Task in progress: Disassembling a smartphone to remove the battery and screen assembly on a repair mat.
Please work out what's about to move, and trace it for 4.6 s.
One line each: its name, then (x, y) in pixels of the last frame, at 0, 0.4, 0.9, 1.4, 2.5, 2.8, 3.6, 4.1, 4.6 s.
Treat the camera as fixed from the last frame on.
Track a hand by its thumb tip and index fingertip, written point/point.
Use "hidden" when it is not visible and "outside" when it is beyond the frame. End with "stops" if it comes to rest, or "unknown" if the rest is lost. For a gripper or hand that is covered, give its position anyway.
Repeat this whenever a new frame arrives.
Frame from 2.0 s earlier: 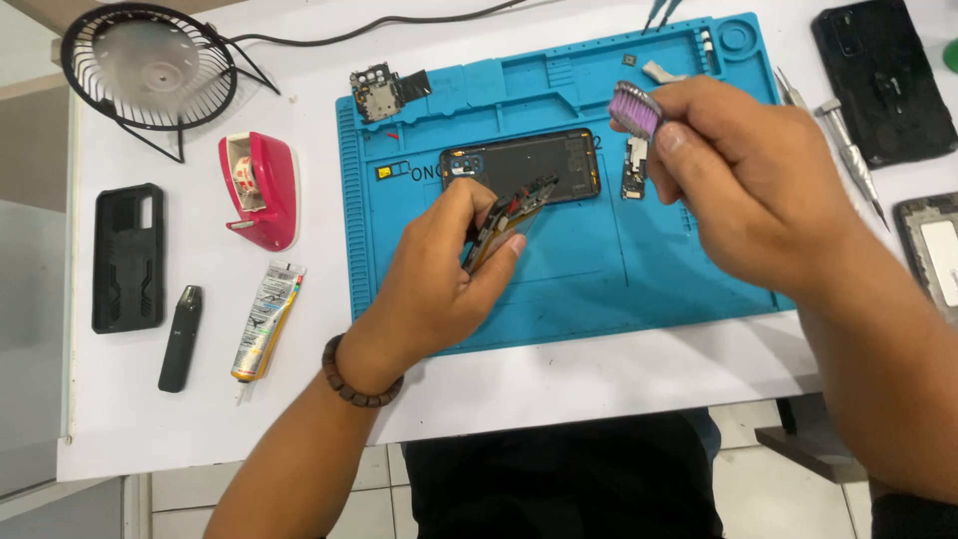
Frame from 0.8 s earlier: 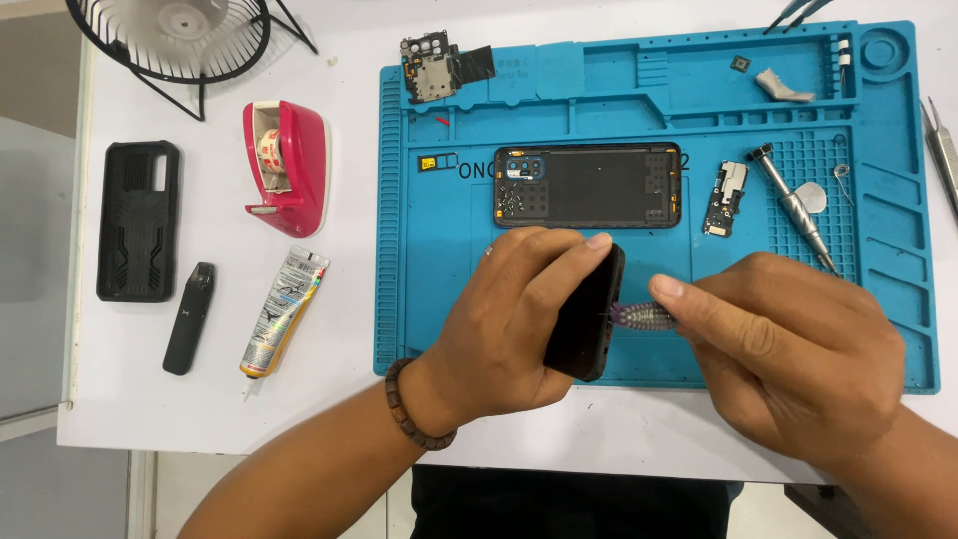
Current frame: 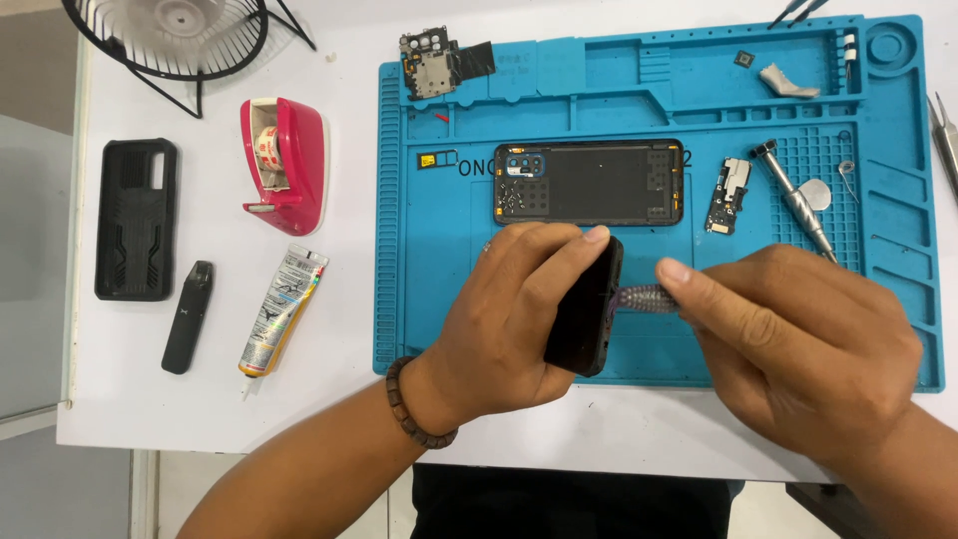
toothbrush with purple bristles: (645, 299) (646, 295) (635, 305) (633, 311) (637, 297) (628, 304) (657, 298) (633, 296) (622, 317)
left hand: (593, 311)/(599, 241) (585, 310)/(598, 241) (580, 310)/(596, 242) (575, 305)/(598, 236) (578, 309)/(597, 236) (569, 303)/(590, 233) (570, 309)/(591, 236) (575, 304)/(590, 233) (576, 302)/(589, 239)
right hand: (699, 282)/(664, 269) (690, 287)/(666, 266) (679, 298)/(657, 275) (679, 308)/(656, 280) (694, 288)/(661, 270) (678, 298)/(655, 274) (708, 278)/(687, 268) (676, 282)/(656, 270) (669, 309)/(643, 290)

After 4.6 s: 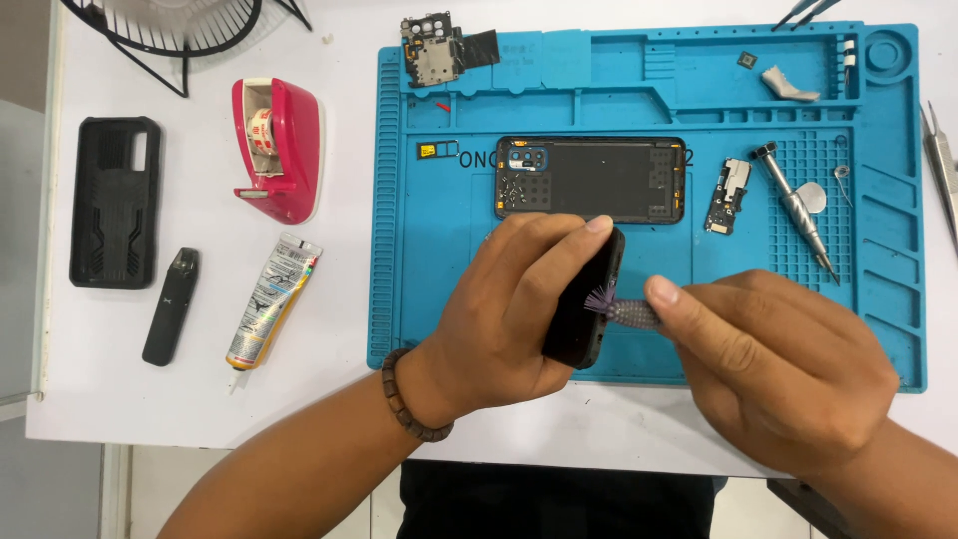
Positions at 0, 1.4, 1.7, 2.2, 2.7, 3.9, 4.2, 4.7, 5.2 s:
smartphone body with screen: (585, 301) (583, 299) (582, 296) (585, 296) (584, 295) (584, 294) (583, 297) (585, 297) (529, 293)
toothbrush with purple bristles: (630, 313) (631, 297) (631, 298) (629, 304) (632, 298) (635, 286) (627, 307) (635, 287) (791, 191)
left hand: (581, 298)/(601, 233) (576, 297)/(596, 227) (584, 297)/(597, 225) (588, 295)/(598, 226) (585, 290)/(598, 228) (591, 294)/(597, 225) (587, 299)/(597, 230) (593, 295)/(599, 229) (550, 273)/(582, 225)
right hand: (676, 305)/(653, 286) (676, 287)/(658, 270) (679, 287)/(656, 270) (668, 301)/(656, 283) (673, 287)/(661, 275) (681, 283)/(665, 266) (679, 302)/(658, 287) (681, 283)/(666, 266) (792, 218)/(777, 171)

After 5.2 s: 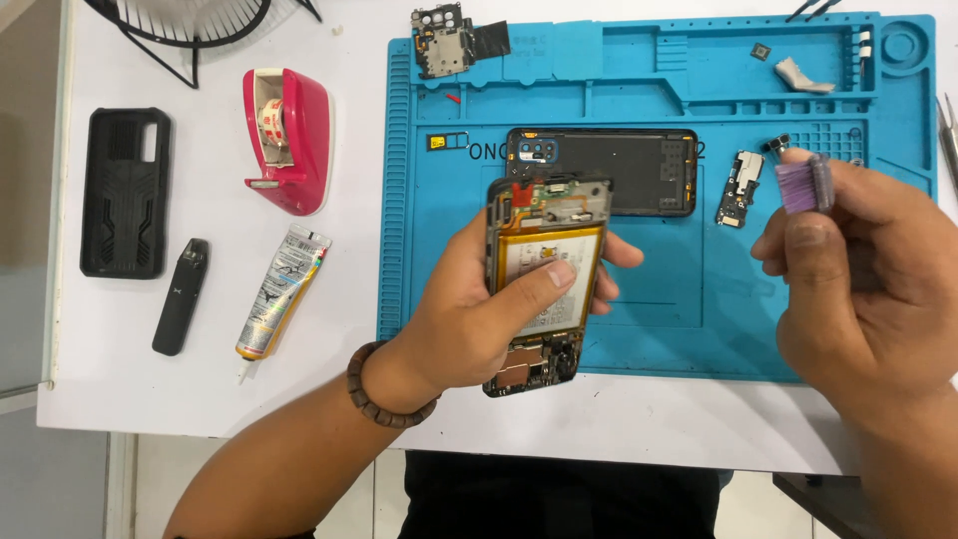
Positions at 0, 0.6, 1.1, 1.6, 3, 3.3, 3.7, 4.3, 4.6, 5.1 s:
smartphone body with screen: (545, 284) (578, 292) (582, 308) (574, 309) (597, 269) (600, 277) (599, 278) (606, 288) stops
toothbrush with purple bristles: (808, 186) hidden hidden (906, 58) stops
phone battery with yellow edges: (546, 281) (582, 290) (588, 304) (589, 303) (608, 296) (609, 303) (607, 302) (608, 313) (610, 313) (615, 308)
left hand: (567, 264)/(599, 217) (604, 268)/(612, 240) (585, 284)/(622, 241) (582, 286)/(586, 181) (601, 288)/(604, 232) (606, 296)/(612, 246) (604, 294)/(606, 246) (604, 306)/(617, 253) (603, 308)/(620, 252) (607, 304)/(619, 245)
right hand: (810, 213)/(795, 165) outside (882, 107)/(902, 121) (614, 273)/(602, 159) (655, 252)/(663, 234) (652, 253)/(649, 243) (643, 249)/(643, 239) (648, 264)/(653, 252) (639, 272)/(654, 258) (666, 252)/(663, 222)

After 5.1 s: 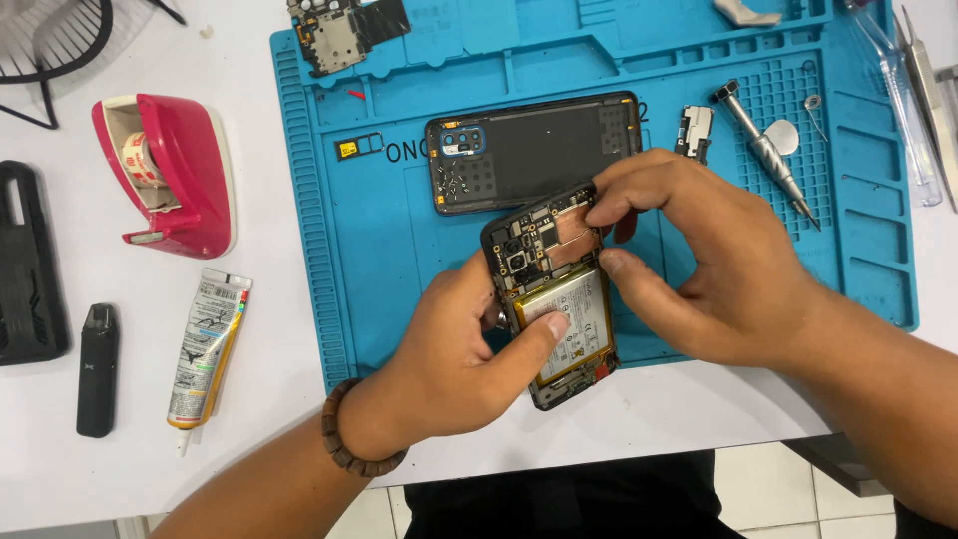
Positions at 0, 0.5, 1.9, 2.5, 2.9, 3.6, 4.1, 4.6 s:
smartphone body with screen: (554, 295) (537, 276) (532, 279) (520, 260) (518, 252) (527, 252) (522, 245) (514, 249)
phone battery with yellow edges: (566, 320) (553, 302) (548, 304) (543, 283) (546, 275) (554, 273) (549, 270) (539, 278)
thin metal pry pick: (781, 138) (781, 138) (789, 142) (610, 254) (602, 239) (586, 236) (587, 230) (580, 235)
left hand: (556, 319)/(562, 246) (543, 294)/(542, 228) (533, 289)/(533, 219) (524, 285)/(518, 200) (530, 289)/(516, 211) (545, 302)/(527, 222) (535, 295)/(530, 216) (499, 284)/(533, 198)
right hand: (613, 250)/(604, 217) (806, 147)/(801, 100) (784, 160)/(812, 130) (633, 257)/(647, 249) (623, 248)/(637, 244) (605, 245)/(618, 245) (608, 241)/(612, 245) (599, 245)/(606, 259)

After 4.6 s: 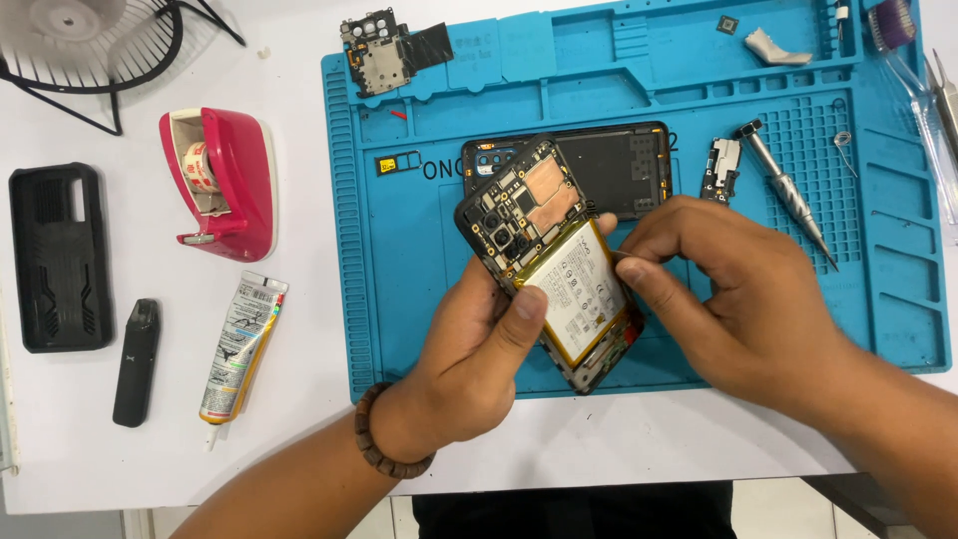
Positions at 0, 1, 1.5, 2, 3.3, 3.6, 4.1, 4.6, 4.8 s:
smartphone body with screen: (551, 264) (501, 294) (505, 297) (509, 292) (485, 269) (459, 271) (477, 276) (436, 252) (453, 255)
phone battery with yellow edges: (573, 292) (502, 334) (504, 340) (519, 331) (538, 456) (572, 363) (559, 332) (542, 285) (557, 291)
thin metal pry pick: (617, 253) (577, 296) (575, 303) (585, 330) hidden (630, 381) (608, 307) (639, 298) (622, 297)
left hand: (537, 296)/(569, 216) (420, 288)/(573, 271) (423, 285)/(558, 251) (429, 280)/(539, 234) (397, 285)/(545, 242) (471, 284)/(527, 240) (538, 304)/(531, 233) (504, 275)/(473, 190) (517, 282)/(492, 202)
right hand: (630, 264)/(635, 278) (595, 302)/(595, 307) (594, 302)/(596, 324) (587, 307)/(594, 339) (627, 467)/(599, 431) (664, 363)/(675, 354) (657, 327)/(658, 315) (655, 320)/(668, 301) (666, 273)/(682, 247)

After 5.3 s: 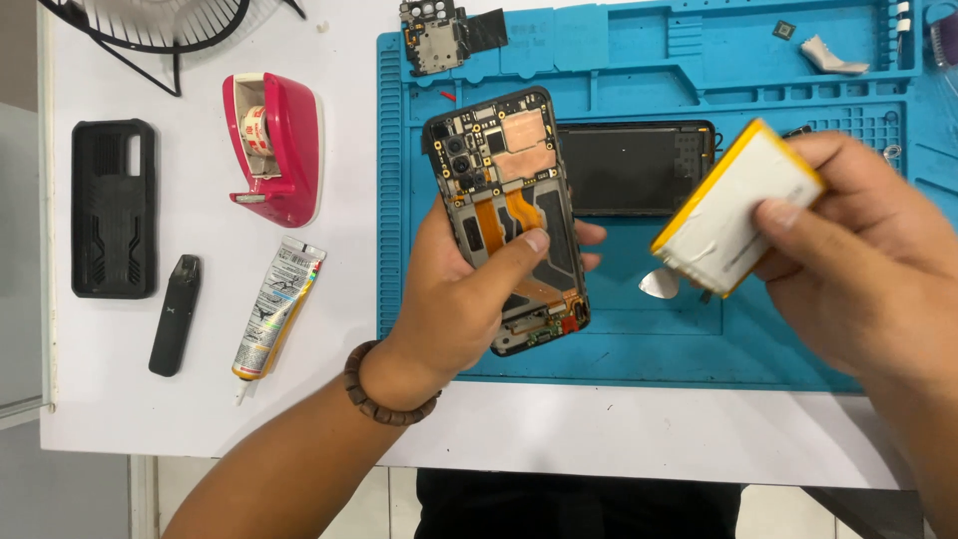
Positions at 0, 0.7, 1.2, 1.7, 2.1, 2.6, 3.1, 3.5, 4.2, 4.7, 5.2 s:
smartphone body with screen: (506, 222) (536, 219) (536, 221) (537, 214) (541, 211) (560, 210) (569, 210) (561, 239) (557, 263) (572, 266) (588, 279)
phone battery with yellow edges: (738, 208) (663, 286) (646, 303) (643, 296) (677, 312) stops
left hand: (538, 232)/(544, 175) (543, 213)/(530, 134) (530, 208)/(521, 136) (533, 217)/(515, 135) (537, 234)/(516, 145) (522, 252)/(518, 132) (505, 249)/(547, 138) (535, 289)/(552, 164) (545, 262)/(537, 215) (572, 270)/(551, 217) (581, 277)/(560, 217)
right hand: (772, 209)/(752, 177) (684, 284)/(663, 214) (655, 303)/(635, 258) (645, 297)/(630, 255) (644, 325)/(629, 255) (669, 308)/(640, 251) (691, 318)/(655, 283) (709, 339)/(641, 247) (678, 374)/(592, 298) (657, 319)/(665, 289) (647, 329)/(653, 302)

